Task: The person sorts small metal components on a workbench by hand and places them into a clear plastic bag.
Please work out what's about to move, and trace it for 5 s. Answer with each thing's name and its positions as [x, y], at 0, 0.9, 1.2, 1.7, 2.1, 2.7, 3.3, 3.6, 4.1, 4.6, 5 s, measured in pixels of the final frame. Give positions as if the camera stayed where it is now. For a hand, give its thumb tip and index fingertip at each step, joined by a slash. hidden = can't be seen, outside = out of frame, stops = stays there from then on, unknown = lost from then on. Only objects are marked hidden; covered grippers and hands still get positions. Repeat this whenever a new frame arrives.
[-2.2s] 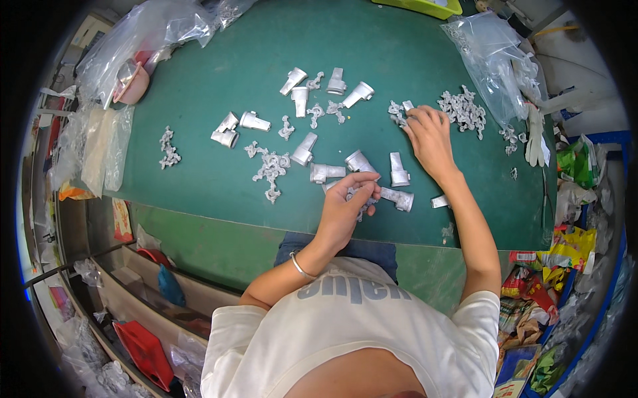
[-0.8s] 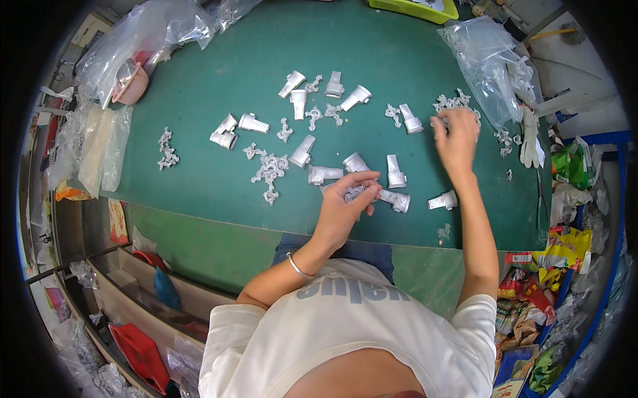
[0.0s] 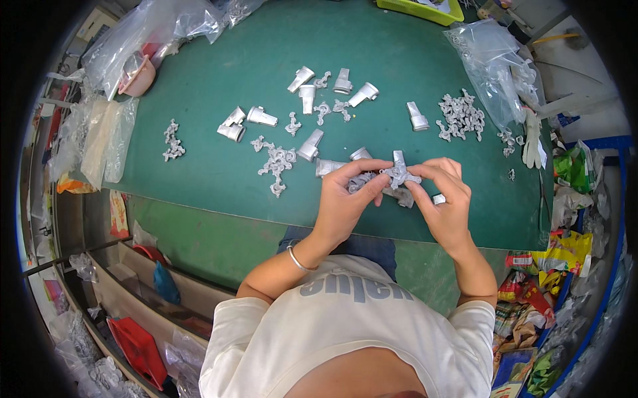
bunch of small gray metal brackets: [361, 182] [365, 193] [353, 202] [346, 206] [320, 190] [307, 185] [303, 194] [303, 198] [305, 209] [305, 221] [306, 222]
small gray metal bracket: [399, 174] [447, 126] hidden hidden hidden hidden hidden hidden hidden hidden hidden
small gray metal bracket: [322, 111] [322, 111] [322, 111] [323, 112] [337, 142] [339, 171] [340, 179] [341, 183] [343, 191] [345, 203] [346, 206]
left hand: [385, 178]/[389, 166] [385, 193]/[390, 175] [374, 201]/[379, 188] [364, 202]/[370, 192] [324, 170]/[332, 158] [321, 170]/[328, 164] [323, 180]/[330, 175] [321, 183]/[331, 183] [326, 206]/[334, 196] [329, 225]/[336, 204] [331, 226]/[338, 205]
right hand: [409, 185]/[413, 171] [456, 135]/[458, 130] [468, 121]/[473, 115] [327, 125]/[329, 103] [344, 146]/[349, 137] [352, 184]/[357, 167] [360, 181]/[358, 178] [363, 175]/[360, 185] [361, 189]/[358, 183] [364, 201]/[359, 188] [365, 205]/[360, 192]

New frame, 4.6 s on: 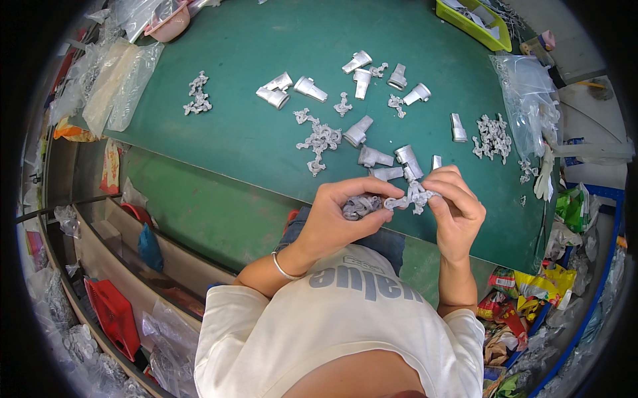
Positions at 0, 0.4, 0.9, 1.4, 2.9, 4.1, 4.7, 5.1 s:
bunch of small gray metal brackets: [361, 207] [362, 208] [363, 208] [365, 209] [357, 196] [335, 179] [324, 186] [314, 178]
small gray metal bracket: [343, 105] [343, 105] [343, 105] [343, 105] [343, 105] [343, 105] [343, 105] [353, 120]
left hand: [385, 215]/[398, 196] [387, 217]/[399, 197] [389, 215]/[401, 199] [391, 217]/[401, 200] [355, 167]/[381, 170] [341, 158]/[349, 145] [322, 155]/[333, 161] [327, 156]/[328, 136]
right hand: [423, 198]/[423, 184] [427, 202]/[427, 189] [427, 205]/[430, 191] [429, 206]/[432, 191] [405, 112]/[409, 110] [381, 135]/[381, 120] [355, 111]/[353, 100] [369, 117]/[361, 128]

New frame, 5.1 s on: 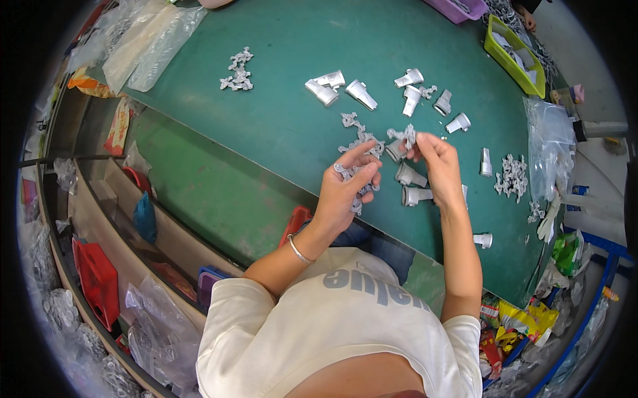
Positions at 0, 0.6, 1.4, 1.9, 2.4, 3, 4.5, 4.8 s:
bunch of small gray metal brackets: [356, 185] [361, 189] [367, 192] [372, 190] [384, 200] [350, 200] [349, 200] [334, 198]
small gray metal bracket: [404, 136] [413, 180] hidden hidden hidden hidden hidden hidden
small gray metal bracket: [428, 92] [428, 92] [428, 92] [438, 119] [430, 198] [522, 175] hidden hidden
small gray metal bracket: hidden hidden hidden hidden hidden hidden [392, 196] [498, 154]
left hand: [375, 167]/[377, 147] [391, 193]/[396, 175] [382, 181]/[389, 173] [392, 174]/[397, 163] [412, 202]/[422, 184] [373, 196]/[376, 183] [377, 195]/[382, 181] [357, 187]/[359, 172]
right hand: [417, 136]/[406, 145] [430, 179]/[414, 178] [468, 120]/[472, 106] [444, 132]/[449, 129] [434, 213]/[441, 209] [518, 175]/[524, 174] [410, 204]/[402, 206] [501, 172]/[494, 169]

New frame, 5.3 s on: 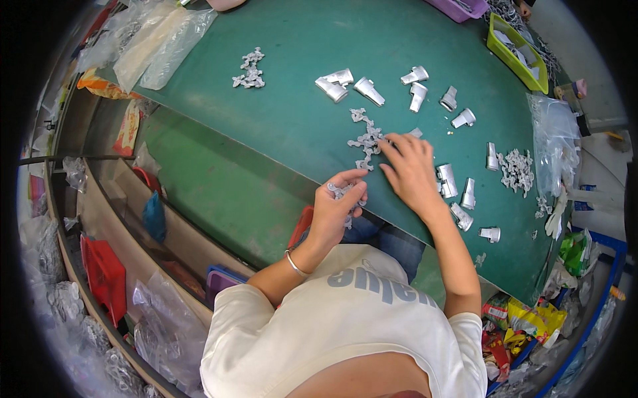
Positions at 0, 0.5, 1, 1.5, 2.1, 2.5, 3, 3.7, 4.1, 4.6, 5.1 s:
bunch of small gray metal brackets: [345, 196] [358, 194] [360, 198] [361, 206] [336, 202] [338, 202] [357, 196] [361, 199] [348, 198] [346, 205] [348, 204]
small gray metal bracket: [380, 142] [398, 181] [399, 191] [400, 193] [507, 176] hidden hidden hidden hidden hidden hidden
small gray metal bracket: [365, 162] [365, 162] [365, 162] [365, 162] [365, 162] [365, 162] [400, 186] [401, 198] [470, 162] hidden hidden
left hand: [363, 185]/[365, 173] [383, 193]/[383, 172] [383, 191]/[389, 185] [381, 191]/[388, 192] [350, 183]/[354, 174] [352, 187]/[353, 174] [382, 193]/[386, 180] [386, 187]/[391, 187] [366, 181]/[372, 174] stops
right hand: [392, 162]/[391, 143] [416, 172]/[408, 167] [416, 195]/[413, 184] [420, 198]/[415, 186] [497, 173]/[504, 167] [384, 162]/[375, 151] [410, 194]/[415, 177] [420, 197]/[414, 206] [483, 171]/[474, 176] [399, 161]/[401, 138] [396, 144]/[397, 135]

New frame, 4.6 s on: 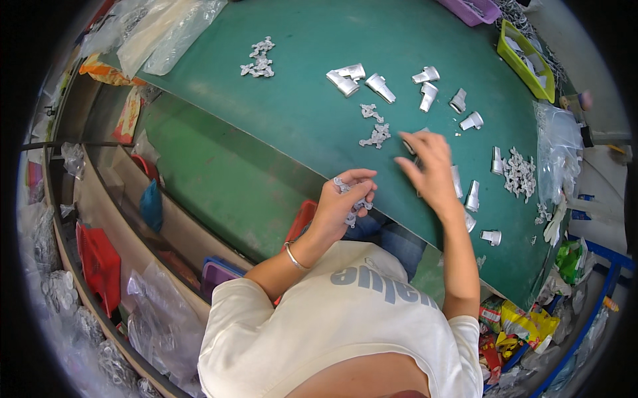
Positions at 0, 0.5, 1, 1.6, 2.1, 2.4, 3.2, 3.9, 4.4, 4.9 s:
bunch of small gray metal brackets: [353, 201] [355, 200] [353, 198] [353, 187] [355, 194] [354, 196] [357, 210] [364, 212] [392, 218] [354, 196]
small gray metal bracket: [382, 130] [382, 130] [396, 138] [388, 194] [395, 203] [388, 208] [388, 207] [392, 204] [397, 223] hidden
left hand: [368, 181]/[373, 174] [372, 181]/[377, 174] [369, 182]/[374, 174] [376, 179]/[382, 161] [376, 177]/[384, 167] [377, 182]/[386, 168] [377, 187]/[397, 181] [384, 189]/[406, 181] [421, 197]/[441, 194] [359, 169]/[370, 170]
right hand: [407, 160]/[411, 137] [405, 143]/[407, 134] [401, 141]/[401, 126] [403, 174]/[391, 168] [405, 194]/[401, 176] [405, 200]/[407, 191] [400, 217]/[400, 209] [405, 219]/[405, 214] [428, 223]/[439, 225] [399, 170]/[409, 157]

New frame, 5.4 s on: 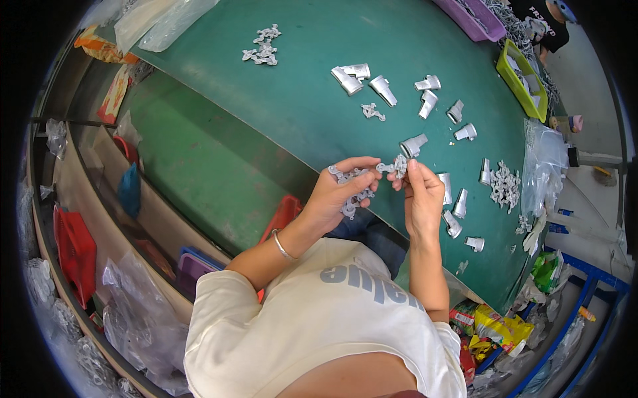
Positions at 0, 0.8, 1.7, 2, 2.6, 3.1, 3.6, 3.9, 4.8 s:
bunch of small gray metal brackets: [353, 189] [380, 212] [382, 213] [384, 214] [384, 218] [385, 219] [380, 229] [376, 214] [361, 193]
small gray metal bracket: [395, 166] [455, 202] [442, 205] [439, 209] [437, 214] [436, 220] [429, 211] [392, 202] hidden
small gray metal bracket: [372, 111] [372, 111] [372, 111] [372, 111] [372, 111] [372, 111] [372, 111] [372, 111] [393, 171]
left hand: [368, 175]/[375, 164] [382, 166]/[417, 185] [408, 210]/[419, 196] [411, 217]/[420, 201] [409, 222]/[415, 206] [410, 225]/[418, 217] [407, 212]/[418, 214] [392, 180]/[411, 182] [375, 171]/[383, 161]
right hand: [411, 161]/[395, 166] [476, 194]/[456, 181] [452, 216]/[446, 181] [435, 224]/[442, 183] [431, 227]/[438, 188] [421, 220]/[440, 204] [442, 208]/[430, 212] [406, 192]/[407, 194] [415, 167]/[404, 180]

